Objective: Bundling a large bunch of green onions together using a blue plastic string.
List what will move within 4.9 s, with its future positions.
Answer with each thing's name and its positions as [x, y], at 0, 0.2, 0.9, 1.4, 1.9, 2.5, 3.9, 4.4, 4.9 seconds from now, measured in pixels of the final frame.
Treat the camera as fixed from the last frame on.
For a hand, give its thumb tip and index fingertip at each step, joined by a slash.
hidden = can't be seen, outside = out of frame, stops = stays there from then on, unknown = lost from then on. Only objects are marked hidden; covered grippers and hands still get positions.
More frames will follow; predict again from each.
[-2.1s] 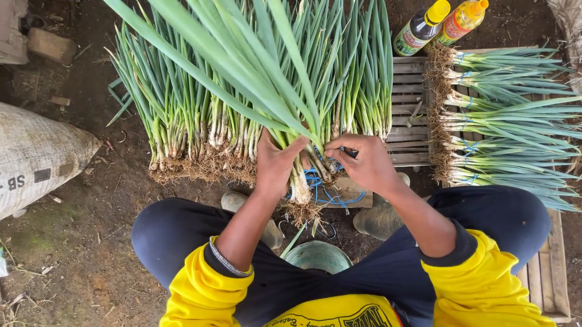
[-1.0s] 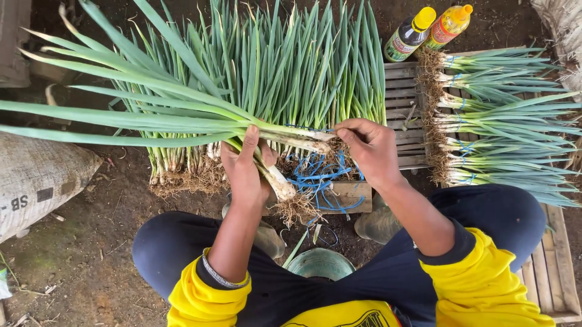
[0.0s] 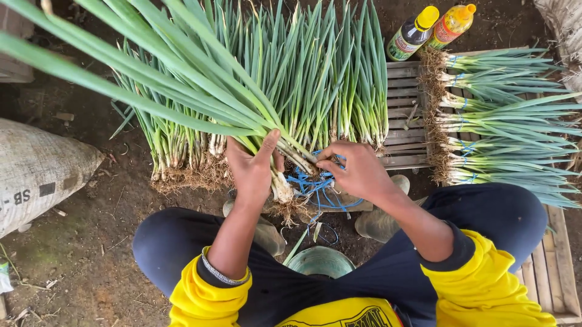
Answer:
bunch of long green onions: [218, 95] [209, 98] [105, 113] [209, 102] [223, 101] [207, 90] [246, 105] [248, 105] [241, 106]
left hand: [275, 134]/[240, 117] [269, 133]/[229, 118] [175, 126]/[147, 127] [266, 133]/[238, 115] [275, 131]/[233, 119] [251, 129]/[212, 131] [276, 142]/[262, 126] [282, 148]/[261, 131] [278, 154]/[272, 130]
right hand: [320, 164]/[318, 162] [324, 166]/[322, 166] [327, 193]/[329, 193] [329, 156]/[323, 161] [310, 173]/[315, 177] [317, 192]/[324, 199] [310, 192]/[315, 171] [321, 172]/[319, 177] [316, 176]/[318, 175]

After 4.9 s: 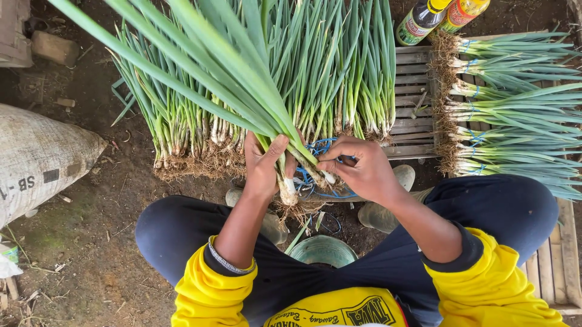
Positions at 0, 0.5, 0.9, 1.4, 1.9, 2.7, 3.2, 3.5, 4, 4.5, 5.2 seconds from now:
bunch of long green onions: [241, 91] [216, 94] [178, 94] [215, 87] [254, 83] [284, 88] [288, 89] [284, 88] [287, 87] [283, 89] [277, 91]
left hand: [280, 141]/[274, 116] [267, 135]/[264, 117] [227, 125]/[231, 107] [255, 128]/[240, 125] [294, 135]/[269, 103] [300, 146]/[277, 119] [311, 147]/[296, 119] [299, 143]/[276, 121] [313, 153]/[295, 121] [309, 148]/[293, 122] [304, 151]/[282, 128]
right hand: [318, 164]/[321, 163] [332, 147]/[330, 152] [355, 129]/[352, 136] [337, 144]/[333, 145] [321, 169]/[312, 161] [318, 162]/[320, 153] [320, 152]/[321, 157] [324, 148]/[319, 152] [317, 151]/[322, 148] [325, 142]/[323, 146] [331, 146]/[318, 144]

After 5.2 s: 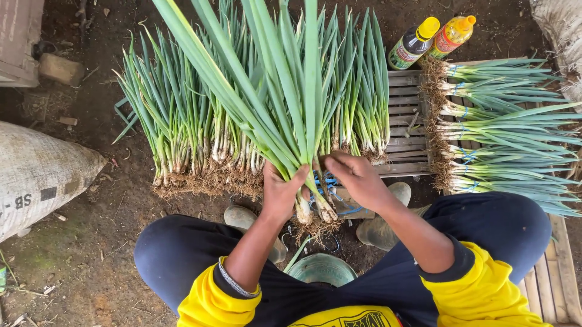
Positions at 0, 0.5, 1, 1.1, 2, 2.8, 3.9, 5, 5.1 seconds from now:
bunch of long green onions: [280, 114] [260, 111] [219, 113] [210, 114] [260, 112] [203, 130] [197, 120] [254, 134] [258, 135]
left hand: [305, 170]/[284, 148] [317, 175]/[283, 141] [280, 153]/[262, 137] [277, 152]/[262, 138] [305, 159]/[280, 133] [271, 153]/[269, 136] [261, 148]/[256, 133] [313, 166]/[321, 150] [316, 167]/[321, 163]
right hand: [332, 165]/[320, 163] [316, 180]/[323, 175] [330, 167]/[329, 168] [334, 168]/[335, 164] [320, 181]/[319, 181] [345, 158]/[346, 160] [355, 171]/[356, 177] [325, 181]/[320, 172] [326, 181]/[320, 173]

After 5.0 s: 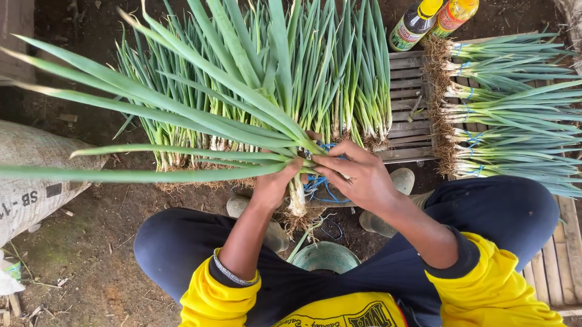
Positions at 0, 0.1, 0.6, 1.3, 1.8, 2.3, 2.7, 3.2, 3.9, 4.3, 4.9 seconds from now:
bunch of long green onions: [246, 123] [250, 123] [258, 128] [229, 120] [261, 117] [270, 105] [274, 106] [246, 102] [222, 96] [191, 95] [189, 98]
left hand: [306, 153]/[315, 136] [310, 154]/[316, 150] [320, 164]/[312, 131] [288, 146]/[297, 129] [314, 161]/[311, 141] [303, 150]/[285, 117] [303, 151]/[282, 124] [285, 140]/[266, 119] [270, 141]/[232, 127] [244, 128]/[192, 126] [235, 136]/[203, 122]
right hand: [321, 169]/[315, 160] [322, 168]/[315, 160] [322, 169]/[320, 164] [341, 148]/[336, 148] [323, 160]/[321, 153] [327, 156]/[326, 152] [316, 164]/[318, 153] [326, 156]/[321, 154] [319, 169]/[322, 168] [329, 185]/[327, 185] [319, 162]/[316, 151]

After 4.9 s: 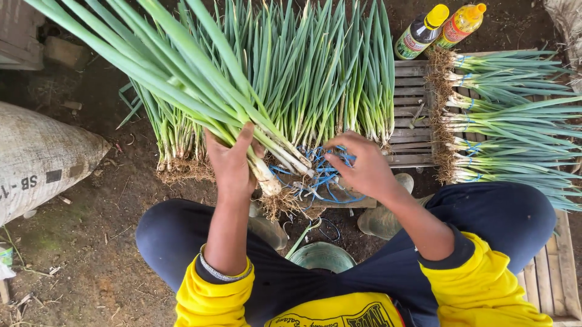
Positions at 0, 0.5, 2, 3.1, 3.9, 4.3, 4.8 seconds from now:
bunch of long green onions: [205, 86] [240, 91] [277, 100] [271, 100] [260, 101] [259, 101] [249, 99]
left hand: [248, 126]/[215, 111] [283, 134]/[252, 100] [310, 148]/[296, 120] [309, 149]/[293, 122] [302, 147]/[274, 119] [305, 146]/[281, 120] [298, 143]/[279, 122]
right hand: [328, 157]/[325, 146] [316, 180]/[316, 150] [327, 158]/[326, 160] [322, 163]/[322, 157] [322, 160]/[321, 155] [325, 159]/[325, 157] [323, 157]/[323, 151]

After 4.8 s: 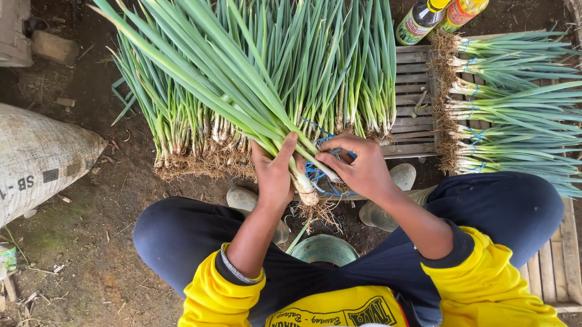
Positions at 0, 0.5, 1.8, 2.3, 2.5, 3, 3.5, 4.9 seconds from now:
bunch of long green onions: [241, 95] [217, 91] [197, 90] [261, 97] [269, 98] [268, 100] [275, 100] [250, 97]
left hand: [293, 139]/[273, 118] [278, 134]/[249, 117] [258, 127]/[228, 115] [311, 146]/[275, 118] [314, 146]/[270, 118] [315, 149]/[271, 119] [317, 152]/[283, 121] [297, 143]/[269, 122]
right hand: [320, 153]/[320, 147] [333, 138]/[335, 139] [342, 150]/[343, 145] [323, 164]/[318, 153] [326, 164]/[328, 150] [324, 164]/[323, 157] [318, 163]/[324, 157] [322, 170]/[316, 164]

